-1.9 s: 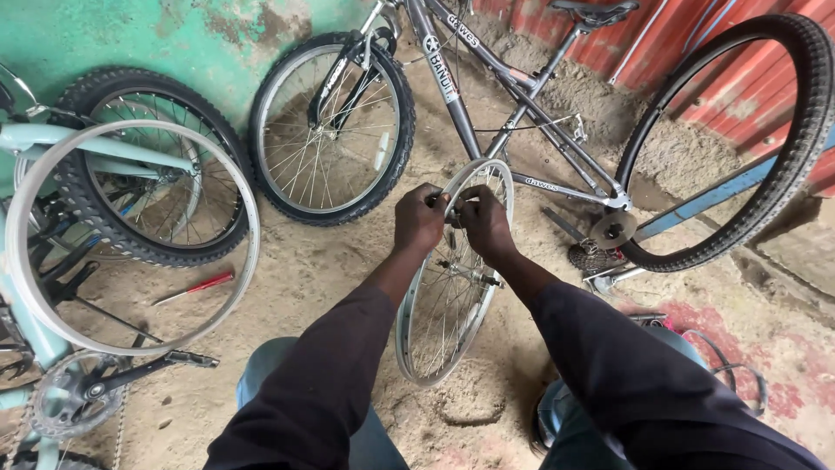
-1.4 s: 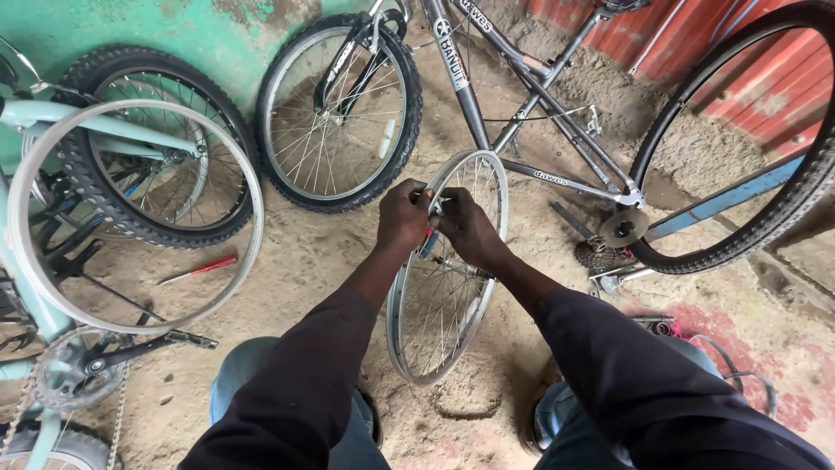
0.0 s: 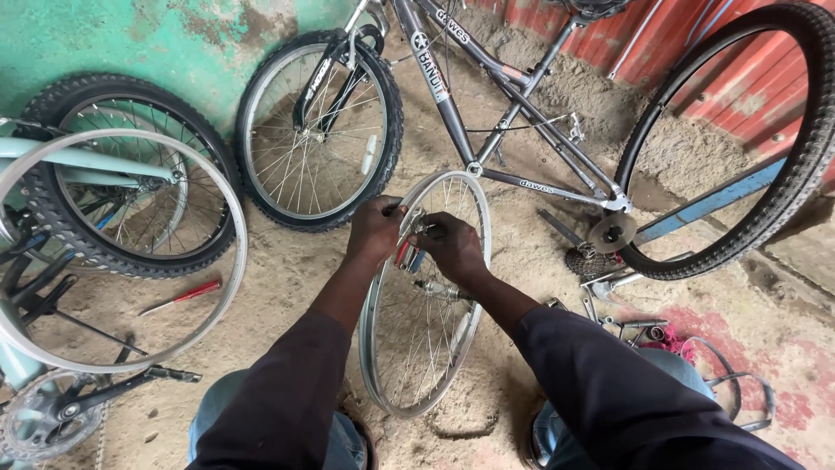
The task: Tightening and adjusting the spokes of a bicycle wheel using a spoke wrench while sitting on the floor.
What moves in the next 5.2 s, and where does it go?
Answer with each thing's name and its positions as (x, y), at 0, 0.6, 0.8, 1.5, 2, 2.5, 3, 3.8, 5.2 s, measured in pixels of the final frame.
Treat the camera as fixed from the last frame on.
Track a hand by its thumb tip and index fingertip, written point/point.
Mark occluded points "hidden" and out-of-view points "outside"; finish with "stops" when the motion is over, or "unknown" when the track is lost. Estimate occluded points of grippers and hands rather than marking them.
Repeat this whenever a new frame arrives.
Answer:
right hand: (410, 240)/(421, 224) (407, 232)/(415, 215) (404, 231)/(414, 216) (417, 226)/(417, 234) (421, 220)/(425, 213) (431, 212)/(434, 212) (412, 230)/(419, 216) (412, 229)/(420, 220) (417, 232)/(430, 220)

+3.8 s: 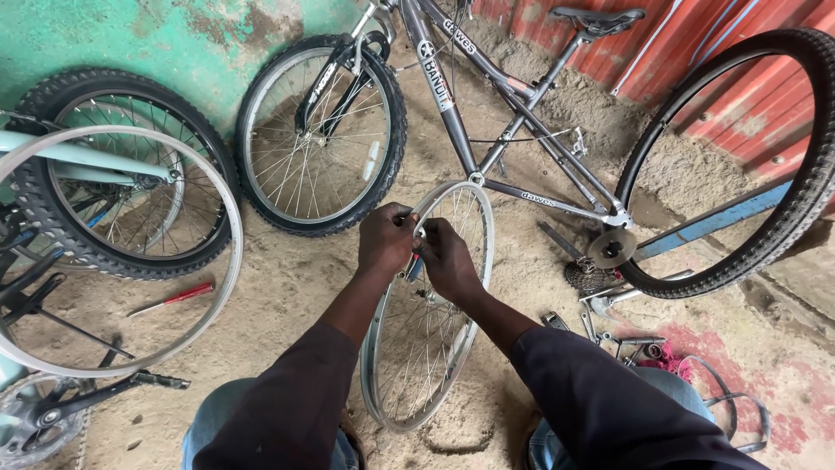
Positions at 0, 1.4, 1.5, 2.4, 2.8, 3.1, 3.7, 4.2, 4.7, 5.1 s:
left hand: (417, 219)/(417, 219) (411, 217)/(405, 237) (411, 219)/(406, 228) (412, 224)/(414, 233) (414, 221)/(415, 228) (421, 215)/(429, 218) (426, 216)/(432, 222) (413, 216)/(418, 218) stops
right hand: (413, 241)/(422, 232) (418, 244)/(432, 232) (412, 248)/(427, 231) (413, 241)/(428, 230) (410, 242)/(425, 228) (429, 230)/(420, 234) (446, 225)/(429, 246) (433, 233)/(423, 240) (449, 212)/(437, 240) (421, 241)/(431, 229)

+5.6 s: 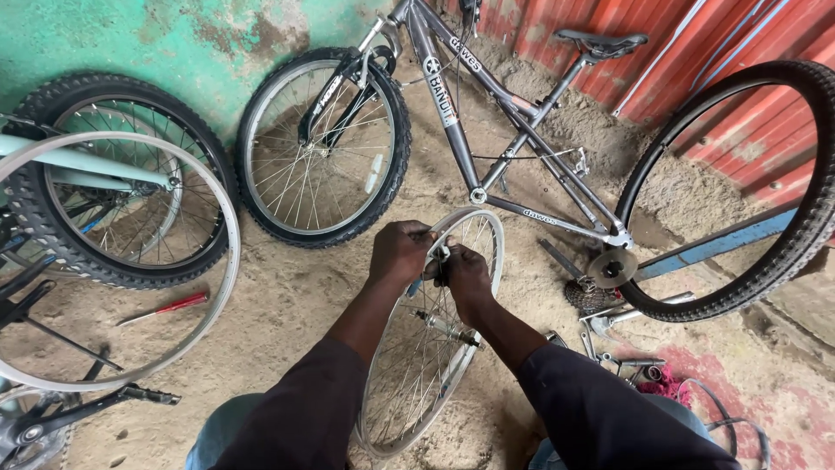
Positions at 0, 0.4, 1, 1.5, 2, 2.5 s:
right hand: (452, 240)/(440, 256) (428, 259)/(436, 244) (451, 236)/(428, 253) (440, 244)/(437, 244) (457, 248)/(451, 243) (432, 259)/(439, 247)

